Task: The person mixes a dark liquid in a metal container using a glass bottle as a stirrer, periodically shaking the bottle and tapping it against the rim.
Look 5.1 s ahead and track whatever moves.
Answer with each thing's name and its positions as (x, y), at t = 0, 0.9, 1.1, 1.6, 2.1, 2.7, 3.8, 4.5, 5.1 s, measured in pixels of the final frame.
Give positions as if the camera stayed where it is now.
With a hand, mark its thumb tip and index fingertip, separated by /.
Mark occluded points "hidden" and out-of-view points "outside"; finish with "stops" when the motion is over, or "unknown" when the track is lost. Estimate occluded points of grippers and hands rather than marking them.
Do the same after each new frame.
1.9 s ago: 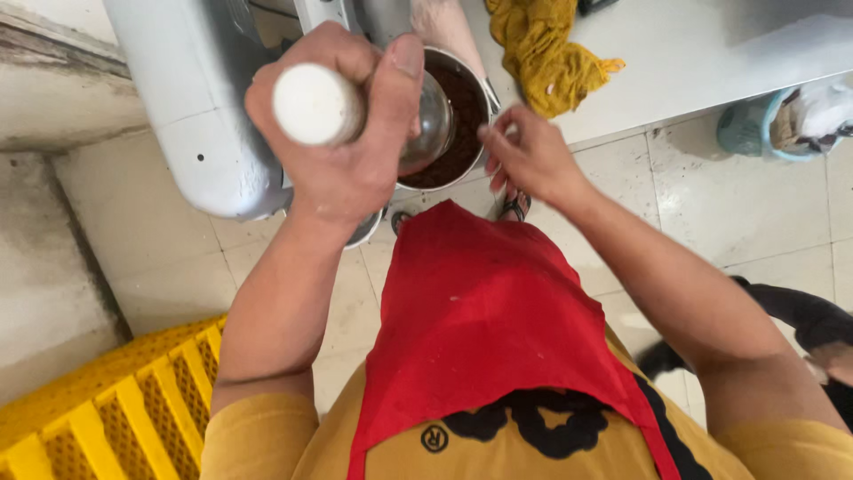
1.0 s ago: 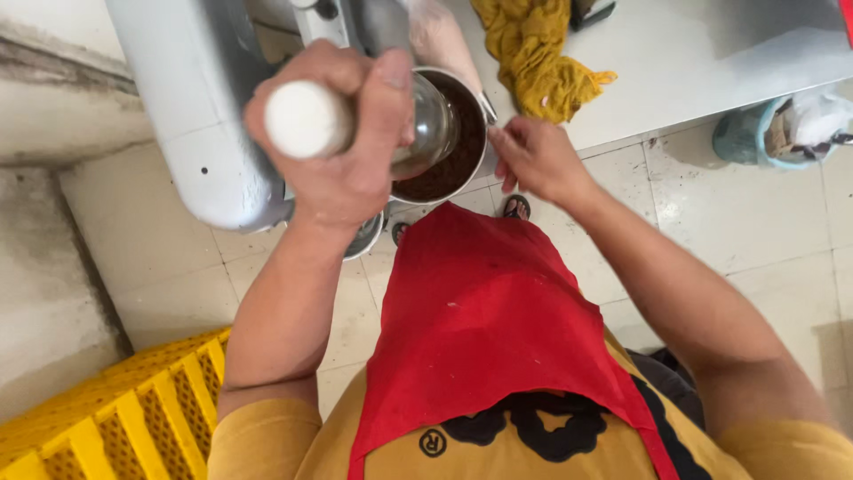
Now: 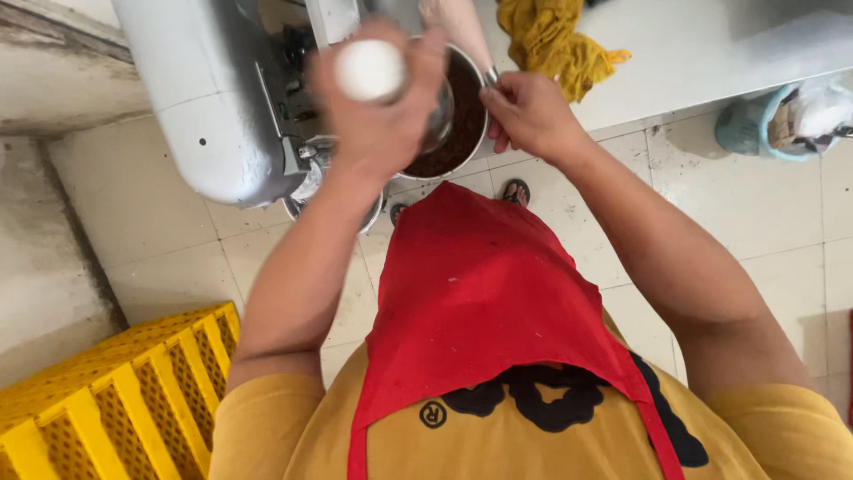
glass bottle with white cap: (400, 96) (392, 104) (388, 104) (407, 136) (396, 102) (391, 118) (410, 100) (380, 90) (377, 74)
round metal container with dark contents: (426, 112) (427, 121) (425, 127) (427, 148) (428, 133) (423, 126) (437, 118) (417, 124) (430, 115)
left hand: (421, 52)/(401, 101) (409, 59)/(388, 107) (415, 46)/(394, 98) (436, 52)/(413, 95) (419, 52)/(400, 98) (424, 73)/(402, 113) (444, 54)/(417, 94) (364, 134)/(346, 110) (374, 101)/(377, 85)
right hand: (485, 90)/(491, 117) (495, 112)/(498, 139) (489, 126)/(495, 154) (475, 160)/(482, 186) (485, 159)/(495, 180) (486, 157)/(496, 170) (493, 133)/(503, 150) (350, 94)/(361, 83) (357, 66)/(371, 60)

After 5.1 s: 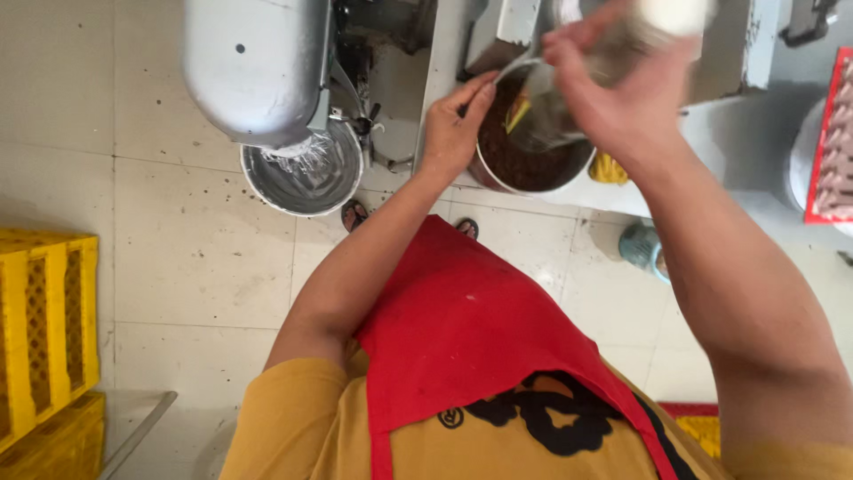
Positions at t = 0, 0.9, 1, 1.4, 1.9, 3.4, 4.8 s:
glass bottle with white cap: (586, 80) (577, 102) (607, 147) (602, 154) (590, 89) (576, 150) (577, 133)
left hand: (491, 90)/(494, 75) (490, 80)/(490, 75) (491, 95)/(490, 82) (488, 96)/(492, 85) (478, 129)/(466, 113) (485, 152)/(470, 134) (479, 103)/(477, 81)
right hand: (570, 63)/(590, 66) (566, 99)/(581, 97) (565, 124)/(576, 121) (595, 133)/(611, 130) (589, 35)/(608, 42) (536, 160)/(553, 147) (563, 136)/(582, 123)

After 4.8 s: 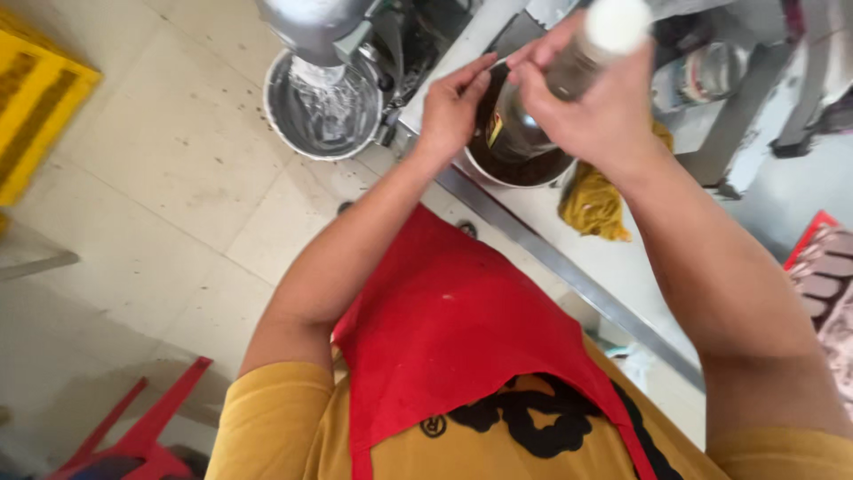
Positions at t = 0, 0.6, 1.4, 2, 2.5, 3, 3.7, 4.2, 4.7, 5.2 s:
glass bottle with white cap: (549, 93) (537, 96) (529, 105) (535, 100) (542, 93) (551, 84) (603, 108) (563, 96) (555, 107) (601, 79)
round metal container with dark contents: (520, 125) (516, 135) (525, 132) (528, 136) (527, 130) (519, 135) (529, 132) (530, 128) (538, 127) (526, 133)
left hand: (487, 73)/(495, 56) (469, 88)/(478, 82) (490, 85)/(485, 73) (484, 93)/(485, 75) (472, 94)/(472, 81) (471, 73)/(472, 65) (478, 119)/(473, 101) (480, 103)/(479, 80) (486, 99)/(488, 84) (499, 67)/(497, 63)
right hand: (536, 93)/(557, 83) (519, 85)/(539, 78) (509, 77)/(529, 70) (514, 66)/(534, 67) (512, 63)/(527, 53) (542, 74)/(563, 73) (555, 76)/(576, 71) (535, 69)/(555, 77) (523, 80)/(541, 79) (576, 60)/(600, 62)

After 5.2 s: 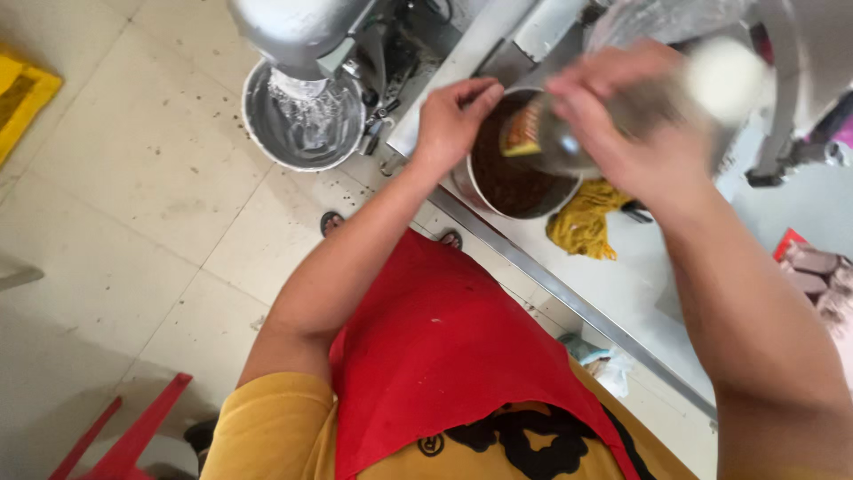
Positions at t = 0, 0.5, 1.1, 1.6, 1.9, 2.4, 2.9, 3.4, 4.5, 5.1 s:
glass bottle with white cap: (606, 120) (540, 126) (528, 133) (583, 152) (579, 183) (566, 121) (571, 109) (596, 96) (615, 165) (588, 173)
left hand: (496, 90)/(493, 84) (498, 94)/(507, 106) (498, 82)/(503, 76) (505, 94)/(505, 85) (517, 91)/(519, 87) (490, 96)/(488, 92) (488, 110)/(491, 101) (472, 129)/(470, 106) (685, 140)/(623, 163) (648, 143)/(604, 165)
right hand: (582, 100)/(606, 103) (518, 99)/(539, 97) (499, 118)/(517, 110) (534, 120)/(563, 110) (525, 157)/(546, 150) (556, 97)/(566, 101) (606, 25)/(624, 22) (608, 32)/(618, 35) (575, 162)/(583, 129) (575, 193)/(585, 179)

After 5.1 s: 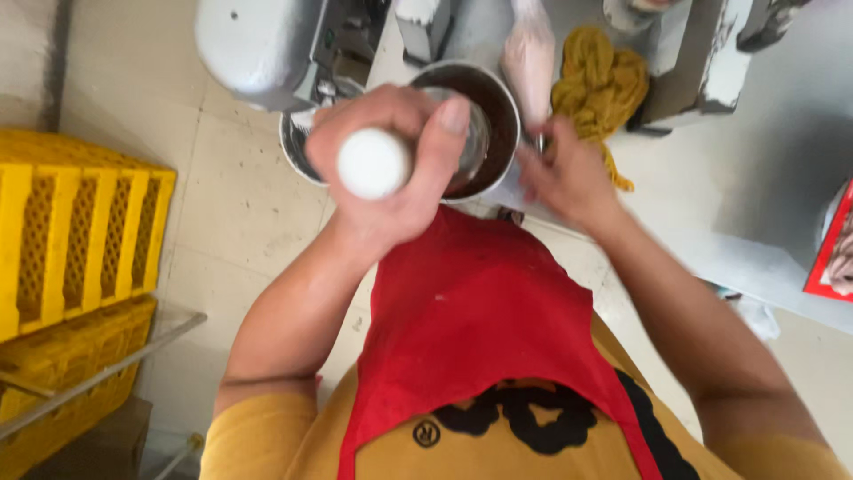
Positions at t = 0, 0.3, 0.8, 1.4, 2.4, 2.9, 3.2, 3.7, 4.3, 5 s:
glass bottle with white cap: (420, 147) (422, 151) (436, 141) (394, 154) (416, 97) (421, 109) (444, 138) (390, 103) (419, 120) (411, 82)
round metal container with dark contents: (452, 132) (456, 140) (440, 154) (444, 152) (470, 129) (456, 128) (469, 131) (453, 136) (458, 141) (451, 122)
left hand: (463, 97)/(439, 133) (470, 94)/(439, 130) (490, 113)/(457, 123) (398, 124)/(395, 110) (412, 100)/(420, 87) (408, 99)/(410, 83) (420, 80)/(430, 68) (390, 105)/(396, 87) (408, 117)/(415, 105) (404, 95)/(406, 77)
right hand: (521, 150)/(535, 131) (511, 127)/(520, 122) (531, 179)/(545, 131) (378, 132)/(389, 121) (384, 92)/(392, 80) (406, 67)/(416, 68) (414, 114)/(420, 104) (361, 107)/(368, 95) (395, 110)/(407, 98) (384, 60)/(399, 55)

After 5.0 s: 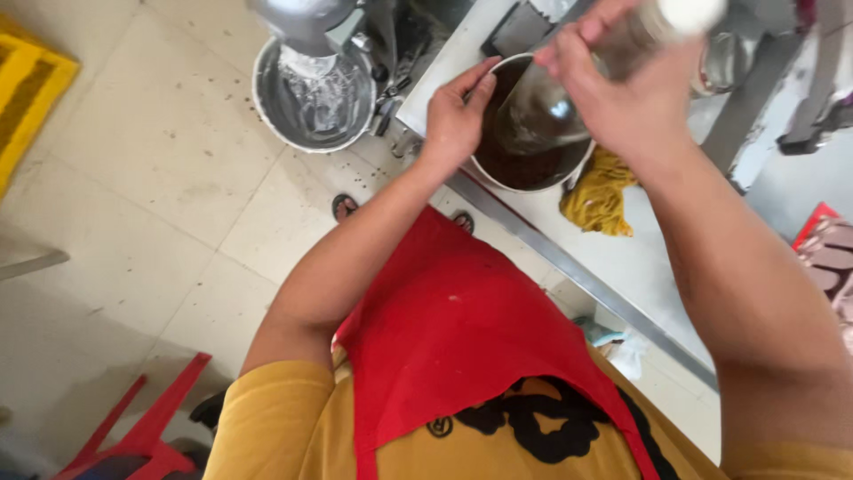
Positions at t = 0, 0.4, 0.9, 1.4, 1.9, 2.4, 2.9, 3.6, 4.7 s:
glass bottle with white cap: (593, 77) (622, 138) (567, 87) (553, 156) (598, 97) (572, 106) (600, 147) (560, 108) (596, 81)
round metal container with dark contents: (529, 125) (551, 137) (539, 136) (535, 140) (536, 140) (536, 153) (536, 135) (524, 134) (525, 140)
left hand: (495, 80)/(498, 63) (493, 99)/(500, 87) (485, 102)/(488, 85) (500, 97)/(497, 81) (491, 93)/(500, 81) (500, 104)/(499, 85) (488, 85)/(496, 73) (494, 77)/(501, 73) (482, 71)/(494, 65)
right hand: (575, 44)/(597, 46) (598, 93)/(619, 97) (542, 72)/(564, 71) (528, 140)/(545, 136) (571, 58)/(593, 64) (552, 65)/(586, 62) (573, 107)/(603, 106) (550, 75)/(573, 76) (571, 39)/(578, 44)

